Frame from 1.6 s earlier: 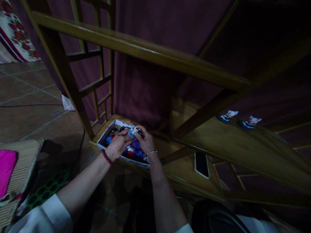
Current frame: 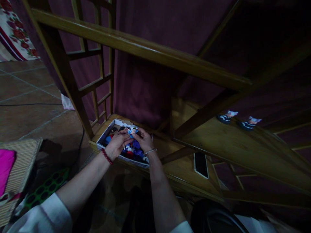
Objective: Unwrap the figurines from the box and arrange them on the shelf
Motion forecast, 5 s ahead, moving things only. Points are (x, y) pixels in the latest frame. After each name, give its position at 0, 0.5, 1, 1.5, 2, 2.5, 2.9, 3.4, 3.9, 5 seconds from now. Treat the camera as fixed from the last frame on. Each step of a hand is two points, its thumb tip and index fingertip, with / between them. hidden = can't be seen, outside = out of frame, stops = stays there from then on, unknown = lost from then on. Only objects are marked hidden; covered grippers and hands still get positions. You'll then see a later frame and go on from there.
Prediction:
white figurine on light blue base: (133, 131) (132, 132) (132, 133) (132, 132) (133, 131) (133, 132) (132, 132) (137, 139) (151, 159) outside
left hand: (130, 135)/(129, 131) (130, 135)/(131, 130) (131, 134)/(131, 130) (129, 134)/(130, 131) (130, 135)/(129, 131) (131, 136)/(130, 131) (131, 136)/(130, 131) (137, 144)/(135, 138) (154, 173)/(151, 159) outside
right hand: (133, 134)/(133, 130) (131, 135)/(132, 131) (132, 134)/(131, 130) (133, 133)/(133, 130) (134, 132)/(133, 129) (133, 132)/(132, 130) (133, 132)/(132, 130) (135, 141)/(134, 137) (149, 162)/(148, 153) unknown

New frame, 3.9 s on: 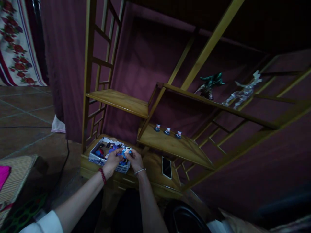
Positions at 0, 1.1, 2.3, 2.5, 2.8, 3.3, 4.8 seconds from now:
white figurine on light blue base: (126, 151) (161, 155) (195, 147) (197, 147) (196, 146) (194, 143) (189, 139)
left hand: (127, 157)/(126, 151) (156, 163)/(157, 154) (192, 151)/(193, 146) (194, 151)/(196, 147) (193, 151)/(196, 148) (186, 150)/(187, 151) (188, 151)/(183, 146)
right hand: (125, 154)/(125, 151) (160, 160)/(158, 151) (191, 153)/(191, 146) (191, 152)/(191, 145) (191, 150)/(192, 145) (190, 147)/(192, 142) (189, 143)/(191, 139)

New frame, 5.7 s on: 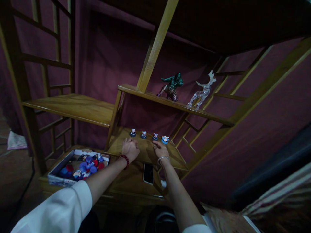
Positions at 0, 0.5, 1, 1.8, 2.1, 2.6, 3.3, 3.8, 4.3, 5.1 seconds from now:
left hand: (136, 146)/(137, 145) (137, 143)/(138, 136) (136, 141)/(136, 136) (134, 143)/(134, 137) stops
right hand: (155, 145)/(153, 142) (155, 146)/(152, 144) (154, 146)/(152, 144) (149, 145)/(150, 139) (142, 140)/(146, 136) (141, 136)/(144, 135) (140, 137)/(143, 135) (154, 141)/(159, 139) (151, 137)/(156, 138) (150, 139)/(153, 138)

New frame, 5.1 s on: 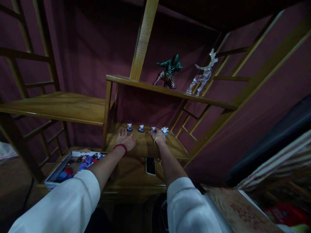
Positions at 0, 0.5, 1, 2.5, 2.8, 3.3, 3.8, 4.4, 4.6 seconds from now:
right hand: (149, 131)/(153, 130) (164, 133)/(171, 132) (161, 131)/(166, 130) (163, 143)/(164, 141) (163, 146)/(161, 144) (158, 154)/(156, 149) (135, 140)/(138, 133) (125, 130)/(131, 126) (126, 130)/(130, 127)

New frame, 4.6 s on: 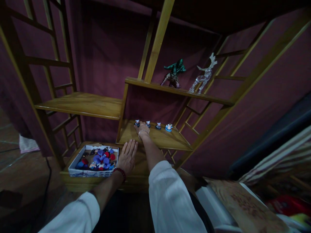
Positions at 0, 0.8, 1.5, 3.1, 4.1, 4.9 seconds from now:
left hand: (134, 157)/(137, 143) (132, 156)/(137, 143) (134, 156)/(137, 143) (129, 160)/(132, 150) (97, 160)/(98, 155) (95, 160)/(99, 155)
right hand: (135, 126)/(138, 124) (143, 127)/(144, 125) (146, 126)/(149, 125) (131, 157)/(129, 150) (106, 158)/(104, 151) (101, 157)/(98, 156)

